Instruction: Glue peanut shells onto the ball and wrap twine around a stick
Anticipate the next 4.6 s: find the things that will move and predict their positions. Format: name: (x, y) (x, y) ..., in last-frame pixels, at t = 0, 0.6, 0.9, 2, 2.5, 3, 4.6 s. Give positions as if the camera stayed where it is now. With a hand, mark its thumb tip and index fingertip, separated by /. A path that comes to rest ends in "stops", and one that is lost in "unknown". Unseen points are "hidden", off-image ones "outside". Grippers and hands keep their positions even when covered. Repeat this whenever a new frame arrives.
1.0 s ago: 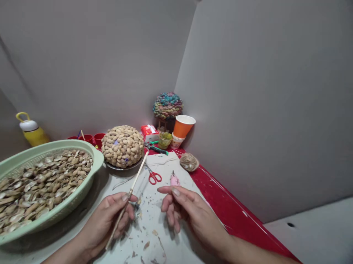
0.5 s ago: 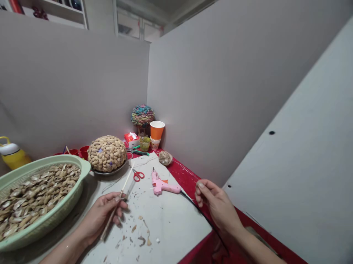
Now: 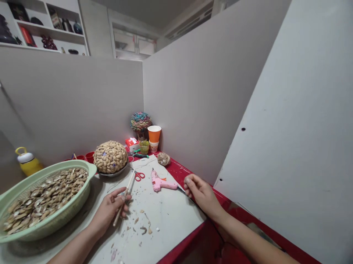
left hand: (129, 195)/(126, 187) (124, 194)/(120, 185) (119, 191)/(116, 183) (118, 198)/(124, 189) (126, 208)/(131, 193) outside outside
right hand: (185, 178)/(186, 185) (146, 181)/(146, 175) (128, 173)/(127, 168) (140, 171)/(138, 172) (145, 167)/(144, 166) (130, 178)/(130, 173) (123, 189)/(122, 190)

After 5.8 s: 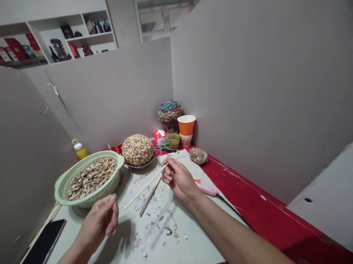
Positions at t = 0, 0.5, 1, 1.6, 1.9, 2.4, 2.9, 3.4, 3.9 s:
bare wooden stick: (150, 182) (151, 192) (149, 192) (143, 200) (145, 205) (140, 227) (133, 218) (124, 214) (121, 214)
left hand: (117, 196)/(116, 213) (146, 193)/(149, 203) (146, 198)/(151, 205) (147, 196)/(151, 208) (146, 199)/(153, 214) (146, 199)/(154, 204) (144, 191)/(145, 196) (134, 183)/(136, 188) (132, 182)/(134, 184)
right hand: (166, 157)/(164, 164) (158, 162)/(159, 170) (157, 163)/(158, 168) (162, 159)/(161, 164) (158, 164)/(161, 168) (146, 180)/(151, 185) (162, 159)/(162, 168) (171, 154)/(170, 164) (141, 179)/(141, 175)

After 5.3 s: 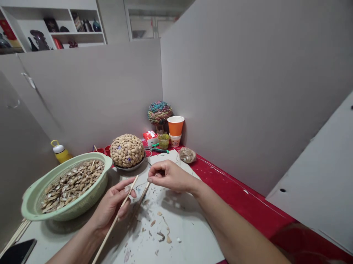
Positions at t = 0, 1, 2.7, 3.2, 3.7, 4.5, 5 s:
bare wooden stick: (116, 219) (130, 226) (102, 222) (96, 217) (89, 212) (123, 207) (126, 211)
ball of jute twine: (188, 155) (188, 155) (185, 151) (180, 147) (178, 142) (191, 149) (191, 149)
left hand: (132, 188)/(136, 180) (143, 197)/(148, 201) (114, 179)/(110, 189) unknown
right hand: (150, 180)/(151, 183) (150, 190)/(152, 191) (184, 151)/(185, 146) (181, 150)/(180, 143) (172, 144)/(172, 138) (142, 161)/(147, 163) (146, 169)/(147, 171)

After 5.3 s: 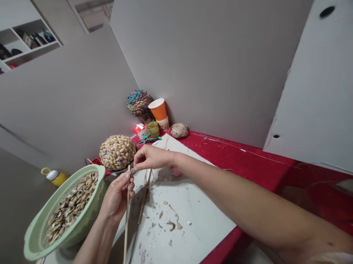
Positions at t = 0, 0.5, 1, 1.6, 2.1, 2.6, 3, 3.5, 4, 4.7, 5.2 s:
bare wooden stick: (127, 216) (128, 219) (129, 220) (129, 224) (130, 221) (129, 221) (125, 222) (124, 223) (124, 218) (125, 220) (121, 219)
left hand: (133, 174)/(134, 173) (131, 173)/(135, 172) (139, 177)/(141, 175) (142, 180)/(143, 180) (138, 178)/(138, 175) (137, 176)/(135, 175) (136, 176)/(134, 175) (143, 183)/(139, 184) (133, 176)/(131, 176) (132, 175)/(133, 177) (130, 174)/(128, 174)
right hand: (134, 172)/(137, 172) (138, 167)/(139, 168) (137, 168)/(138, 168) (136, 170)/(140, 171) (138, 168)/(141, 172) (136, 168)/(138, 173) (138, 169)/(140, 173) (139, 172)/(145, 174) (133, 170)/(139, 173) (131, 169)/(134, 174) (132, 169)/(134, 175)

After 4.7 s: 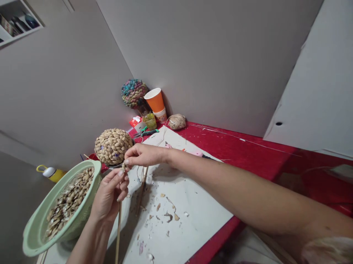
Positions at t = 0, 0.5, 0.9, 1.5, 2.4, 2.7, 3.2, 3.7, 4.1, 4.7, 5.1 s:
bare wooden stick: (120, 217) (115, 215) (113, 205) (120, 206) (110, 200) (111, 201) (112, 208) (111, 205) (108, 201) (108, 209) (114, 201)
left hand: (126, 171)/(128, 172) (124, 169)/(123, 170) (126, 170)/(125, 170) (138, 180)/(138, 181) (117, 169)/(116, 167) (122, 171)/(123, 171) (134, 180)/(138, 176) (123, 173)/(123, 170) (117, 170)/(115, 162) (93, 169)/(91, 166) (85, 168)/(82, 166)
right hand: (126, 164)/(129, 169) (126, 164)/(129, 171) (129, 165)/(132, 171) (130, 169)/(138, 169) (123, 168)/(128, 172) (123, 171)/(131, 174) (129, 160)/(135, 163) (129, 161)/(133, 165) (126, 163)/(131, 167) (113, 215)/(115, 205) (112, 199)/(109, 199)

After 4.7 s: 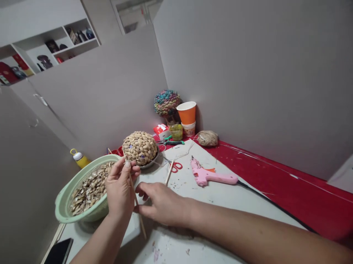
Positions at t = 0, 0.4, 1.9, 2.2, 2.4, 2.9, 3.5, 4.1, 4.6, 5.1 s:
bare wooden stick: (136, 202) (143, 196) (143, 171) (145, 171) (144, 174) (143, 180) (144, 172) (145, 173) (143, 178) (147, 171)
left hand: (131, 161)/(126, 158) (124, 159)/(120, 156) (107, 162)/(110, 160) (110, 166)/(111, 160) (110, 165)/(110, 161) (109, 164)/(110, 159) (109, 162)/(110, 157) (110, 160)/(112, 159) stops
right hand: (137, 209)/(140, 200) (138, 194)/(135, 193) (141, 172)/(139, 177) (141, 172)/(139, 178) (140, 174)/(140, 182) (139, 179)/(141, 191) (141, 173)/(146, 183) (140, 177)/(142, 180) (140, 175)/(143, 188) (143, 172)/(147, 178)

